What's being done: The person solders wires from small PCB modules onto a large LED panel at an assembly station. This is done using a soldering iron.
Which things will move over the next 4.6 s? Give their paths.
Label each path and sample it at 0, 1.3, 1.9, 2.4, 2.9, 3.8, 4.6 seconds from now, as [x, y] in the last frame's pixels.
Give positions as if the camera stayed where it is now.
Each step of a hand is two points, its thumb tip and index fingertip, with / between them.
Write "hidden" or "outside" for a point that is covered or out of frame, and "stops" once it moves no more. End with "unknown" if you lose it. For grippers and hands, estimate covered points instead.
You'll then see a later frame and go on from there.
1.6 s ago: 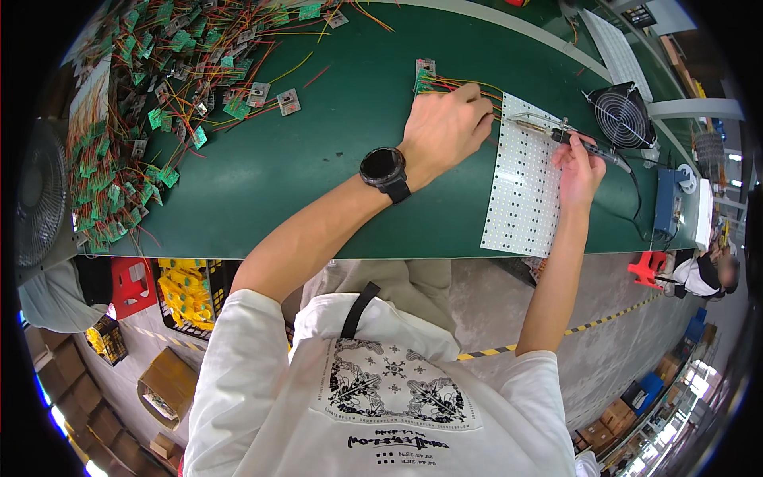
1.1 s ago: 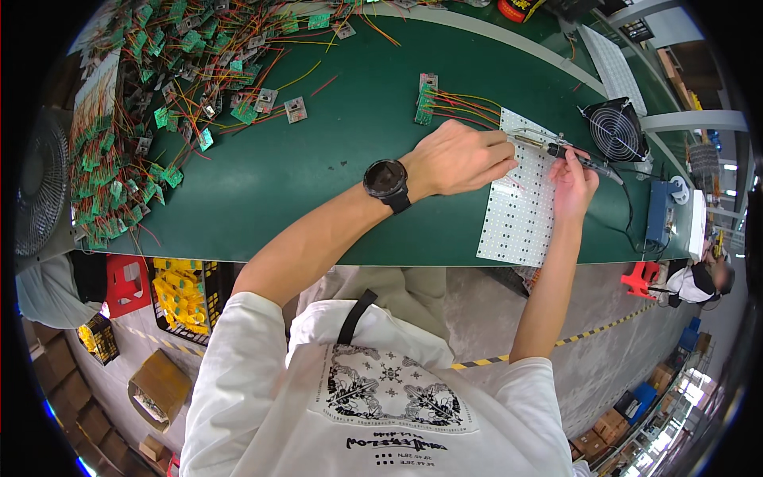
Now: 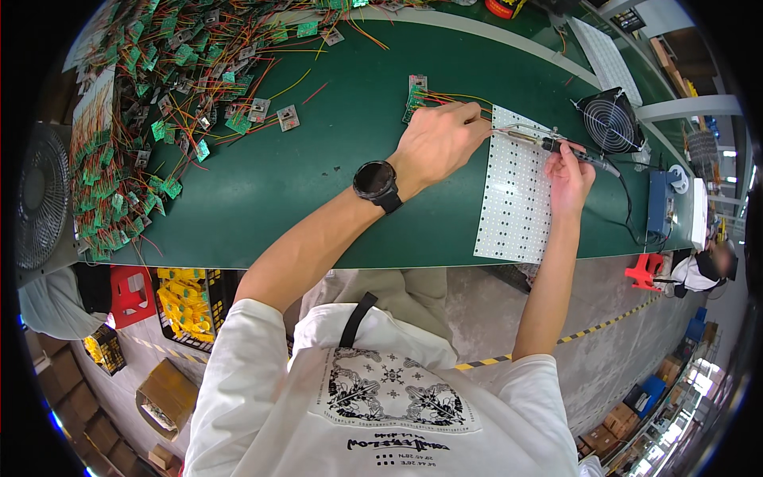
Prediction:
small wired PCB module: [409, 116] hidden hidden [424, 135] stops
small wired PCB module: [258, 110] [258, 110] [258, 110] [256, 132] [255, 158] [274, 245] hidden
left hand: [484, 135]/[480, 130] [474, 138]/[472, 136] [478, 137]/[478, 125] [299, 111]/[266, 115] [250, 163]/[262, 143] [275, 225]/[285, 216] [432, 160]/[444, 147]

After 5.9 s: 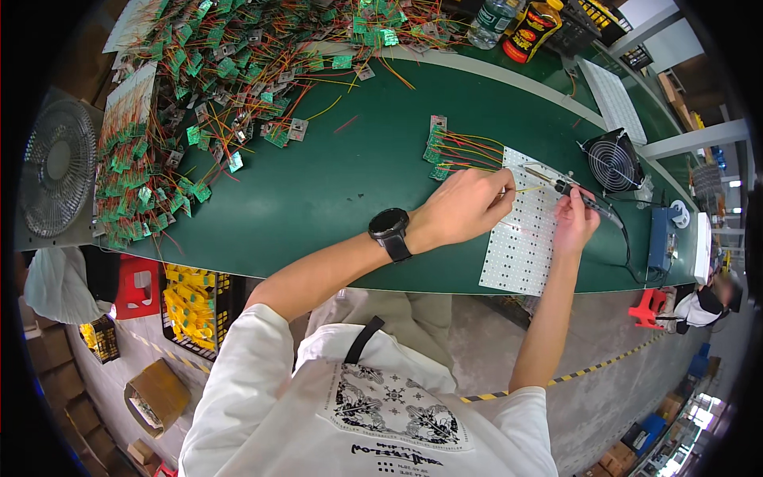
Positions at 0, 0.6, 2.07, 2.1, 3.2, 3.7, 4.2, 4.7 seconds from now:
left hand: [509, 201]/[506, 194] [485, 191]/[480, 191] stops

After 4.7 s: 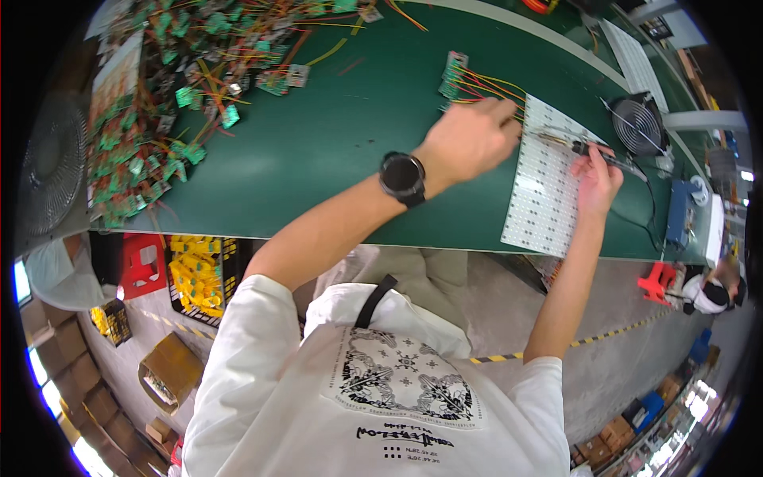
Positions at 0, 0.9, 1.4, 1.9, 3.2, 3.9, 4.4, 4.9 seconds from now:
small wired PCB module: [297, 75] [294, 132] [294, 167] [304, 174] hidden hidden hidden hidden
left hand: [509, 143]/[509, 131] [280, 70]/[271, 41] [298, 152]/[299, 137] [299, 158]/[299, 148] [514, 147]/[513, 144] [503, 150]/[501, 149] stops

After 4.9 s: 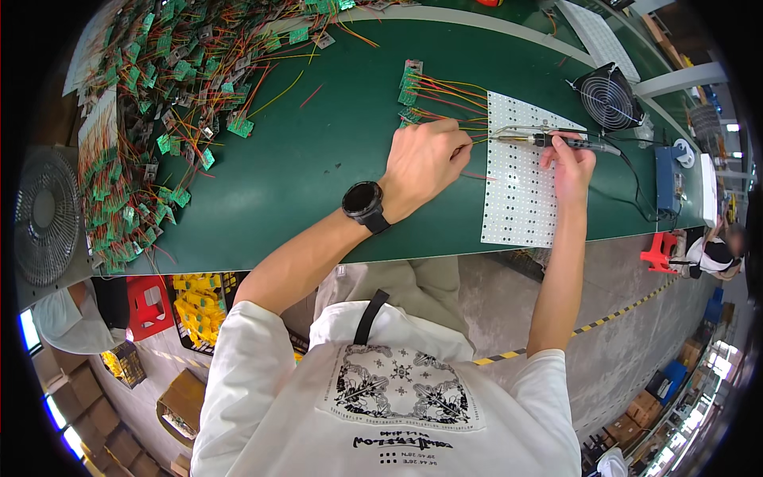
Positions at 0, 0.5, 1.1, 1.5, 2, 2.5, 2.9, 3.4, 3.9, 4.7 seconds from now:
soldering iron: [546, 141] [550, 139] [563, 138] [564, 137] [556, 138] [553, 144] stops
small wired PCB module: [240, 126] [240, 126] [240, 126] [240, 126] [240, 126] [240, 126] [240, 126] [240, 126] [240, 126] [257, 176]
left hand: [463, 146]/[462, 144] [464, 145]/[462, 145] [469, 185]/[466, 170] [480, 160]/[491, 153] [472, 152]/[470, 148] [474, 148]/[471, 143] [471, 147]/[469, 142] [473, 147]/[470, 143] [471, 142]/[473, 125] [249, 162]/[247, 158]
right hand: [556, 139]/[551, 133] [560, 138]/[555, 132] [573, 137]/[570, 132] [575, 137]/[569, 131] [566, 136]/[561, 129] [563, 141]/[559, 135] [559, 144]/[553, 137] [560, 144]/[554, 138] [564, 139]/[561, 133] [561, 137]/[556, 133]

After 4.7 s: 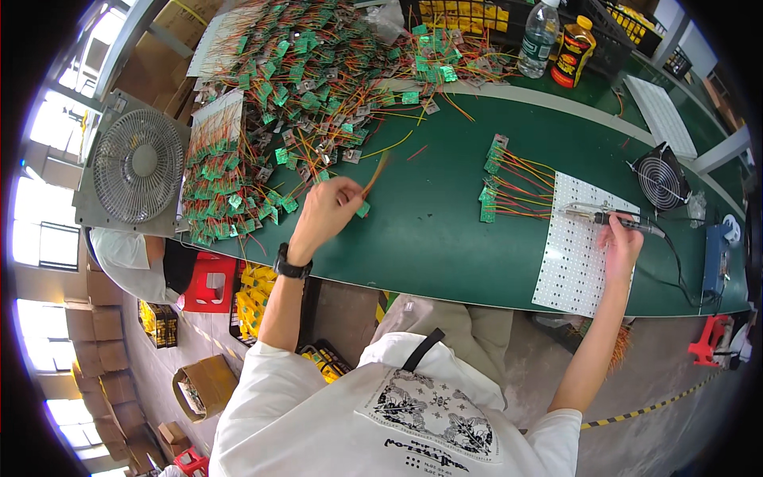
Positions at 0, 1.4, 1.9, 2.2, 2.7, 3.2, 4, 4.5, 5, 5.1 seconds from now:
soldering iron: [606, 219] [603, 235] stops
left hand: [357, 195]/[355, 190] [533, 227]/[531, 226] [530, 226]/[528, 224] [530, 226]/[528, 224] [530, 226]/[529, 225] [546, 240]/[537, 236] [539, 224]/[533, 220] stops
right hand: [615, 216]/[612, 212] [611, 236]/[609, 229] stops

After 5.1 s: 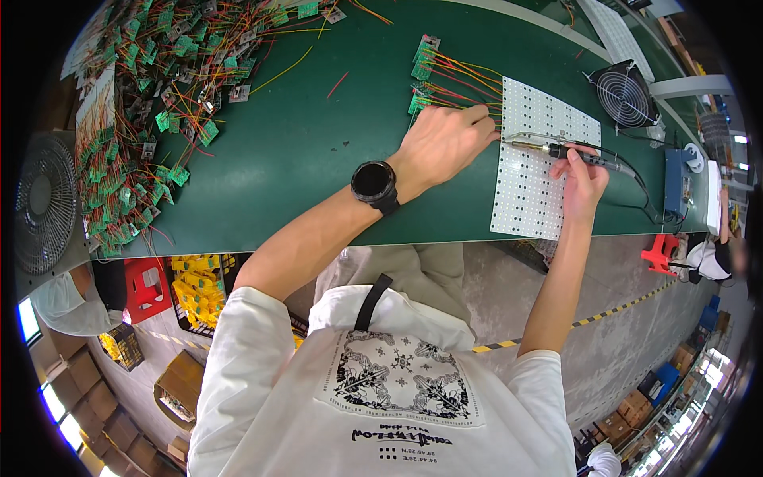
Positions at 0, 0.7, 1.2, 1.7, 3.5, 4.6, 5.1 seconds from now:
small wired PCB module: [240, 93] [240, 93] [240, 104] [240, 116] hidden hidden hidden
left hand: [491, 139]/[480, 134] [488, 136]/[479, 131] [279, 84]/[269, 83] [243, 114]/[233, 102] [478, 148]/[479, 140] [486, 139]/[483, 136] unknown

